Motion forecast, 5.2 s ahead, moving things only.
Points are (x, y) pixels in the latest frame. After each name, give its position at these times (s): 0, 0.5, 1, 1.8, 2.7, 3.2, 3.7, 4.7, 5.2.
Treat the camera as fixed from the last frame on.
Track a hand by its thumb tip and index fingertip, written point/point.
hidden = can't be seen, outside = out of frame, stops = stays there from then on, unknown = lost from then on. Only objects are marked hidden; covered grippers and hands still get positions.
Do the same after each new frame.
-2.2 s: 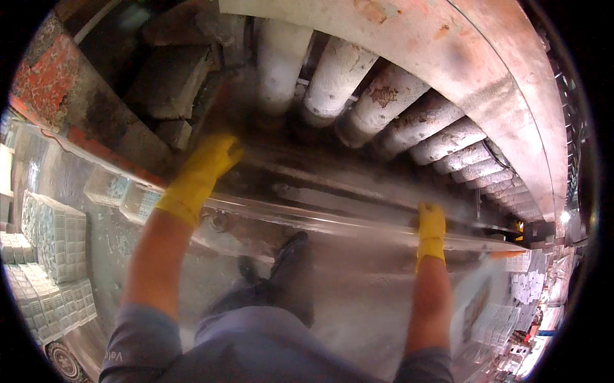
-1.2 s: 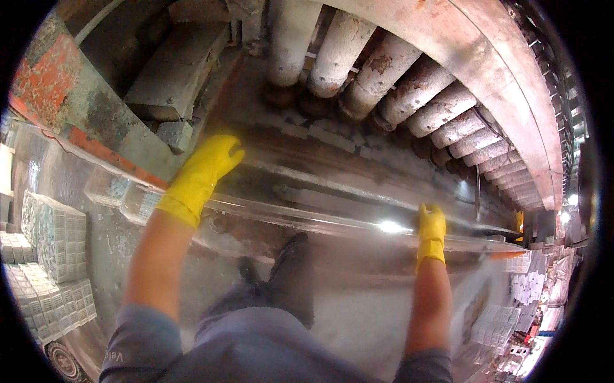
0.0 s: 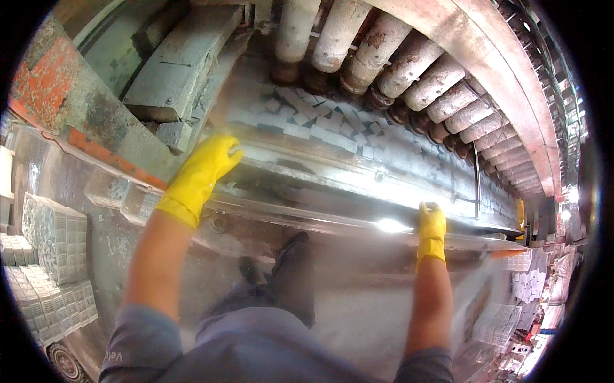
left hand: (239, 152)/(235, 141) (240, 152)/(234, 142) (240, 153)/(235, 142) (240, 153)/(236, 141) (240, 151)/(234, 139) (240, 151)/(235, 139) (241, 151)/(235, 139) (223, 151)/(220, 140) (215, 146)/(213, 136)
right hand: (422, 202)/(425, 205) (422, 202)/(425, 204) (422, 202)/(425, 204) (423, 202)/(425, 204) (424, 200)/(426, 202) (422, 199)/(427, 201) (423, 200)/(426, 202) (421, 198)/(428, 201) (418, 209)/(428, 222)

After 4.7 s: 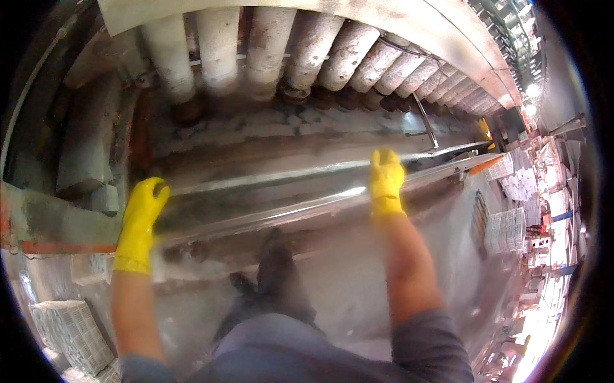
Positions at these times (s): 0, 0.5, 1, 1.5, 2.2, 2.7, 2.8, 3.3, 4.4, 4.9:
left hand: (165, 190)/(159, 180) (157, 187)/(152, 178) (145, 189)/(142, 179) (152, 200)/(150, 186) (206, 226)/(202, 191) (178, 226)/(175, 191) (185, 222)/(179, 187) (233, 175)/(215, 168) (223, 165)/(202, 168) (234, 165)/(214, 169)
right hand: (374, 152)/(383, 151) (376, 163)/(392, 170) (370, 166)/(380, 175) (372, 165)/(384, 173) (414, 153)/(430, 158) (410, 149)/(421, 156) (412, 148)/(422, 157) (419, 139)/(433, 143) (425, 137)/(430, 134) (413, 133)/(414, 124)

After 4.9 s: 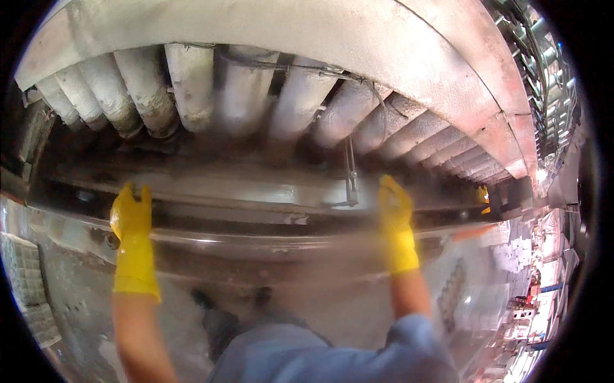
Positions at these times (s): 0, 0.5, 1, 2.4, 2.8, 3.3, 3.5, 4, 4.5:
left hand: (142, 189)/(128, 186) (139, 215)/(125, 211) (150, 235)/(136, 230) (167, 230)/(150, 226) (186, 212)/(168, 209) (192, 196)/(174, 195) (194, 188)/(176, 187) (197, 179)/(183, 185) (201, 180)/(186, 184)
right hand: (377, 190)/(381, 179) (308, 189)/(313, 180) (319, 176)/(324, 175) (316, 171)/(314, 165) (325, 168)/(320, 154) (313, 249)/(309, 232) (306, 239)/(313, 227) (307, 231)/(316, 222) (308, 231)/(314, 218)

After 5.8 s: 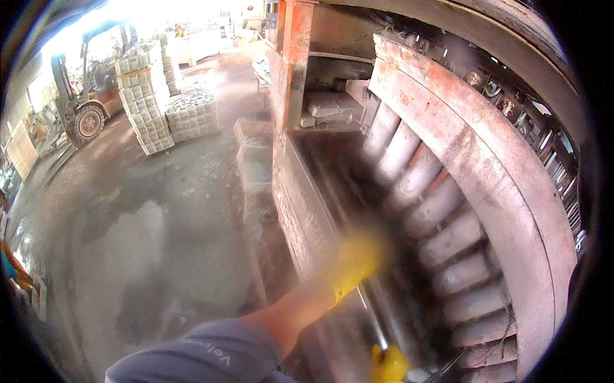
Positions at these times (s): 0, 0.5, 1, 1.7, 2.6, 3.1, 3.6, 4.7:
left hand: (381, 257)/(370, 252) (384, 261)/(373, 255) (390, 275)/(379, 269) (382, 329)/(389, 317) (402, 325)/(403, 323) (398, 326)/(398, 323) (394, 329)/(395, 325) (321, 264)/(343, 255)
right hand: (375, 343)/(384, 350) (376, 346)/(385, 352) (376, 360)/(392, 362) (397, 376)/(405, 378) (411, 371)/(413, 375) (401, 367)/(413, 370) (394, 369)/(410, 371) (272, 338)/(280, 341)

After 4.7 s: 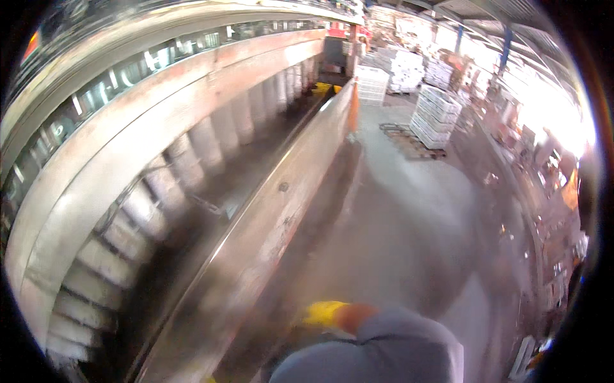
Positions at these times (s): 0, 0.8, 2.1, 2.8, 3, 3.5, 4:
left hand: (215, 347)/(192, 336) (253, 312)/(241, 299) (258, 315)/(251, 315) (315, 236)/(305, 234) (286, 266)/(279, 263) (311, 237)/(302, 240) (324, 185)/(315, 186)
right hand: (307, 321)/(303, 312) (333, 341)/(340, 335) (370, 348)/(371, 343) (383, 309)/(386, 313) (399, 253)/(400, 258) (400, 249)/(402, 252) (403, 238)/(402, 237)

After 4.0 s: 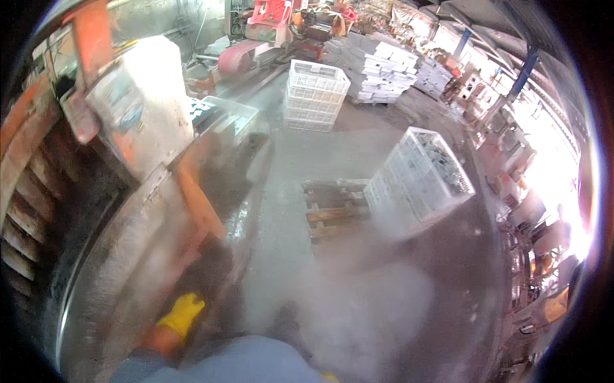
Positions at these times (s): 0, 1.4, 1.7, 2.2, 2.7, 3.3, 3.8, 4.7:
bunch of small white square tiles: hidden (183, 106) (183, 106) (183, 106) (183, 106) (182, 104) (173, 102) (189, 118)
left hand: (205, 306)/(198, 297) (224, 268)/(208, 271) (194, 237)/(177, 236) (167, 203)/(155, 227) (207, 191)/(193, 210) (185, 136)/(168, 154) (189, 113)/(171, 127) (174, 172)/(161, 185)
right hand: (316, 368)/(318, 361) (356, 251)/(359, 248) (354, 184)/(356, 182) (374, 184)/(374, 183) (258, 114)/(252, 110) (138, 138)/(124, 140) (146, 113)/(133, 114) (152, 161)/(129, 166)

